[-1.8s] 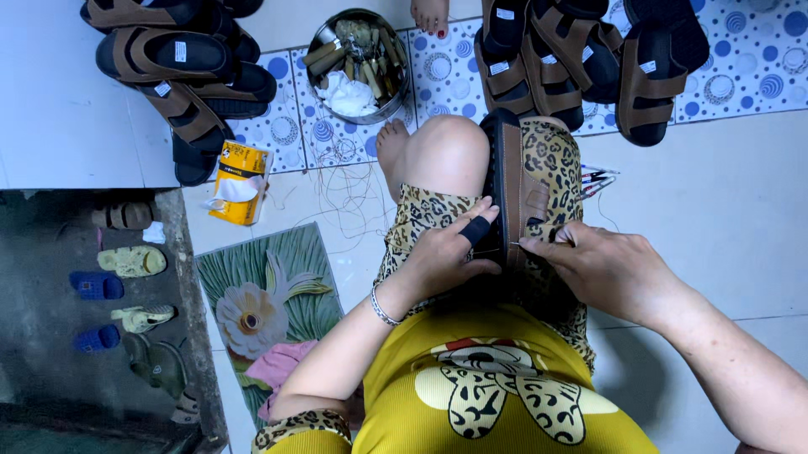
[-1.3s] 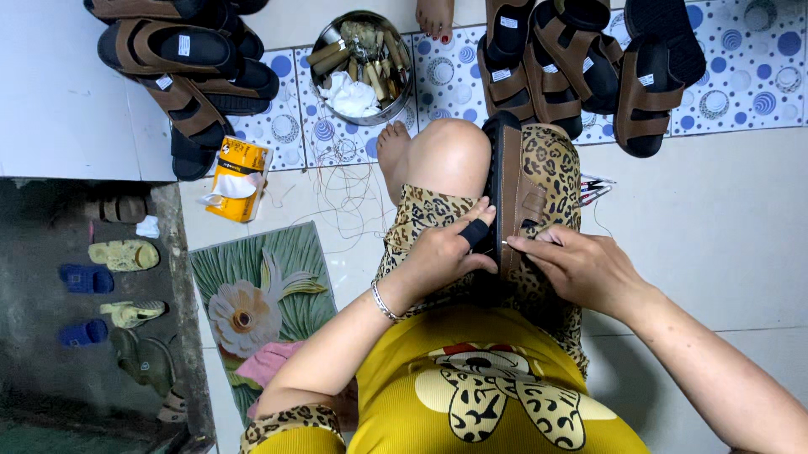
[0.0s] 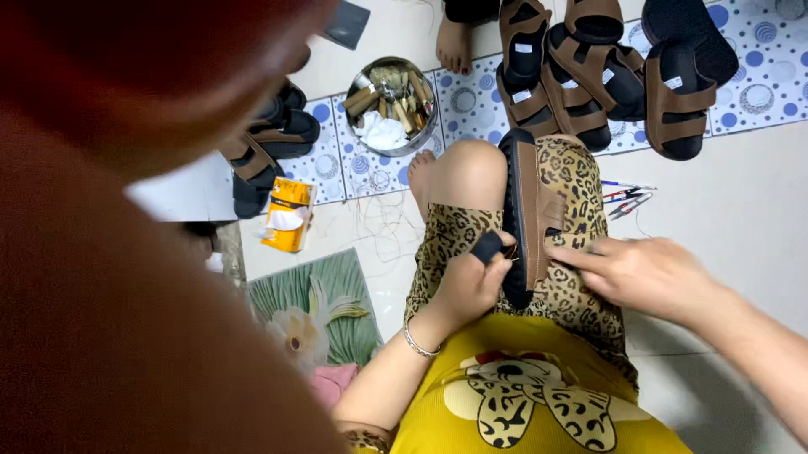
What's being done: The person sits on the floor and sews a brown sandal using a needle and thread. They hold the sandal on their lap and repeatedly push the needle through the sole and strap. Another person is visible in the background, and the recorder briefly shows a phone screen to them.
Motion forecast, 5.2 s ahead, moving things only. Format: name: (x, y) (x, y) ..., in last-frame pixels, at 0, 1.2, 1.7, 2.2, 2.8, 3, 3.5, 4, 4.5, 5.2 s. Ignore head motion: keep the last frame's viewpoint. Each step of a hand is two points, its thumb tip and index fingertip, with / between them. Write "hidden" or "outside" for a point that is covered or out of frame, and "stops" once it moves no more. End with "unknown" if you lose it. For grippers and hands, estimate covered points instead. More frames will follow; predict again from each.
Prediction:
brown sandal with black sole: (528, 217) hidden hidden (529, 214) (530, 219) (530, 212) (528, 209) (529, 209) (524, 218) (520, 251)
sewing awl needle: (555, 253) hidden hidden (533, 253) (620, 261) (608, 262) (590, 268) (586, 262) (583, 279) (579, 303)
thin sewing thread: (510, 253) hidden hidden (509, 265) (529, 253) (545, 255) (536, 261) (537, 265) hidden hidden
left hand: (506, 268)/(513, 251) (504, 268)/(502, 254) (513, 267)/(516, 256) (505, 262)/(507, 259) (501, 258)/(503, 245) (519, 299)/(510, 294) (544, 310)/(531, 320) (536, 312)/(529, 324) (548, 299)/(495, 239) (522, 323)/(484, 277)
right hand: (591, 278)/(552, 254) (527, 274)/(514, 261) (527, 278)/(516, 261) (537, 268)/(531, 245) (626, 275)/(599, 248) (583, 272)/(577, 259) (564, 273)/(565, 280) (564, 270)/(552, 276) (719, 212)/(727, 208) (553, 307)/(544, 281)

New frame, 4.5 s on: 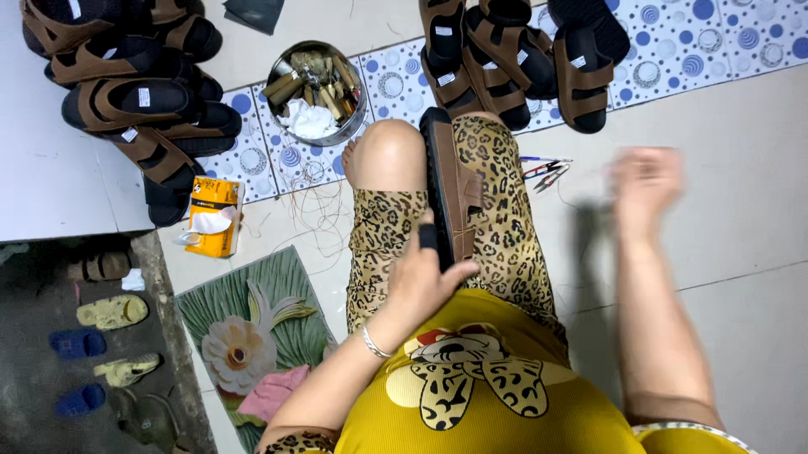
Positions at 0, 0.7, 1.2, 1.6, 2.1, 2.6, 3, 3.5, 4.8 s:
brown sandal with black sole: (449, 189) (450, 222) (455, 205) (455, 205) (455, 205) (458, 210) (456, 208) (450, 199) (449, 208)
sewing awl needle: (510, 243) (508, 266) (550, 292) (527, 281) (498, 268) (471, 255) (466, 258) (461, 260) (506, 235)
left hand: (479, 266)/(426, 213) (460, 292)/(420, 253) (394, 211)/(392, 230) (326, 182)/(344, 176) (359, 220)/(345, 196) (448, 288)/(433, 213) (448, 286)/(434, 215) (455, 280)/(441, 209) (461, 288)/(461, 306)
right hand: (618, 168)/(624, 164) (486, 272)/(477, 249) (525, 288)/(508, 293) (515, 217)/(499, 255) (536, 250)/(524, 231) (486, 272)/(464, 254) (487, 271)/(464, 257) (475, 268)/(460, 249) (485, 244)/(477, 257)

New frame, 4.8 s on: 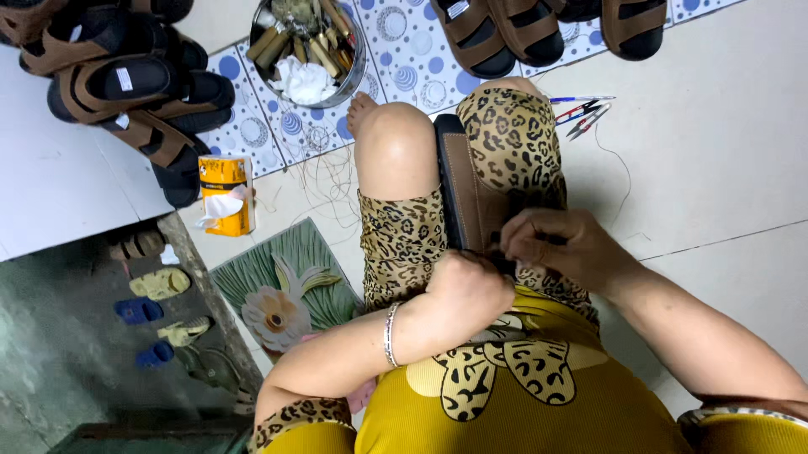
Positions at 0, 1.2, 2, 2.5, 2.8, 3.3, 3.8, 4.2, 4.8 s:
brown sandal with black sole: (470, 195) (478, 212) (472, 197) (472, 206) stops
sewing awl needle: (537, 237) hidden (556, 271) (512, 257) (494, 251) (489, 246) (481, 242) (485, 249) (582, 239)
thin sewing thread: hidden (454, 245) (498, 257) hidden hidden hidden (448, 247) (464, 253) (474, 242)
left hand: (486, 284)/(486, 302) (424, 258)/(431, 235) (316, 152)/(343, 138) (308, 193)/(291, 180) (467, 281)/(445, 203) (478, 283)/(458, 205) (461, 278)/(447, 234) (458, 263)/(459, 259) (440, 264)/(420, 261)
right hand: (512, 248)/(503, 261) (581, 179)/(580, 192) (529, 280)/(522, 296) (607, 196)/(593, 165) (520, 264)/(488, 243) (506, 262)/(481, 243) (484, 255)/(469, 225) (499, 262)/(482, 234) (546, 250)/(554, 228)

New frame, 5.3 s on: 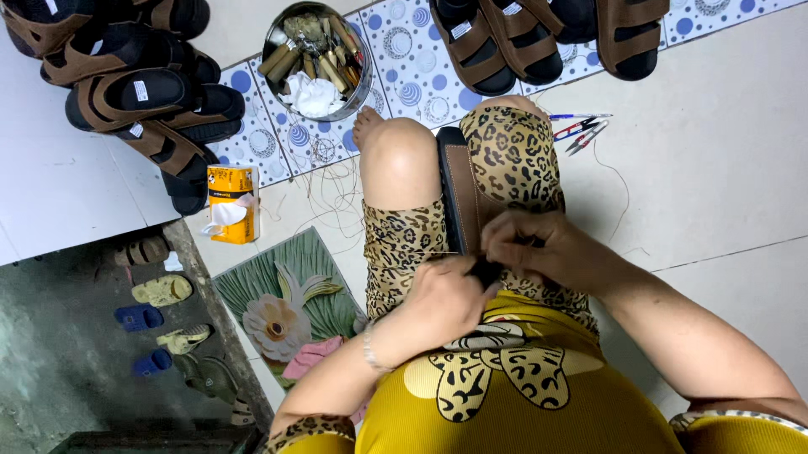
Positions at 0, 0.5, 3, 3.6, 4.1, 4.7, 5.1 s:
brown sandal with black sole: (463, 202) (472, 221) (472, 221) (465, 215) (464, 225) (465, 229) (470, 229)
sewing awl needle: (530, 241) hidden (614, 254) (530, 257) (518, 266) (511, 273) (517, 273)
left hand: (487, 294)/(485, 299) (426, 258)/(430, 251) (460, 409)/(460, 404) (482, 302)/(452, 240) (472, 314)/(443, 257) (484, 318)/(451, 249) (482, 315)/(453, 254)
right hand: (495, 256)/(488, 268) (601, 160)/(595, 171) (580, 257)/(560, 247) (508, 249)/(502, 226) (488, 270)/(495, 239) (492, 273)/(490, 244) (503, 280)/(500, 241)

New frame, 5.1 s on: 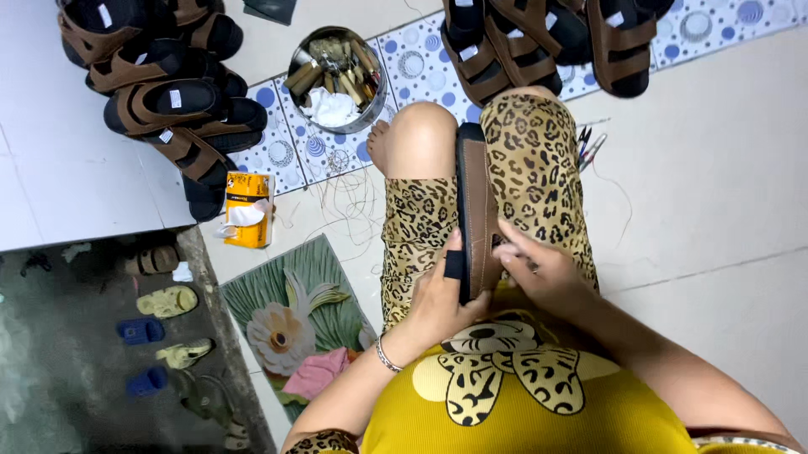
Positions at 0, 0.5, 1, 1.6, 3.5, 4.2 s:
sewing awl needle: (523, 259) (517, 240) (490, 245) (485, 250) (489, 230) (514, 236)
left hand: (489, 301)/(461, 238) (464, 277)/(453, 205) (469, 280)/(458, 202) (468, 286)/(454, 209) (447, 284)/(451, 282) (463, 244)/(465, 232)
right hand: (509, 266)/(506, 228) (537, 266)/(505, 240) (525, 263)/(500, 247) (516, 261)/(502, 262) (486, 243)/(488, 222) (525, 242)/(496, 225)

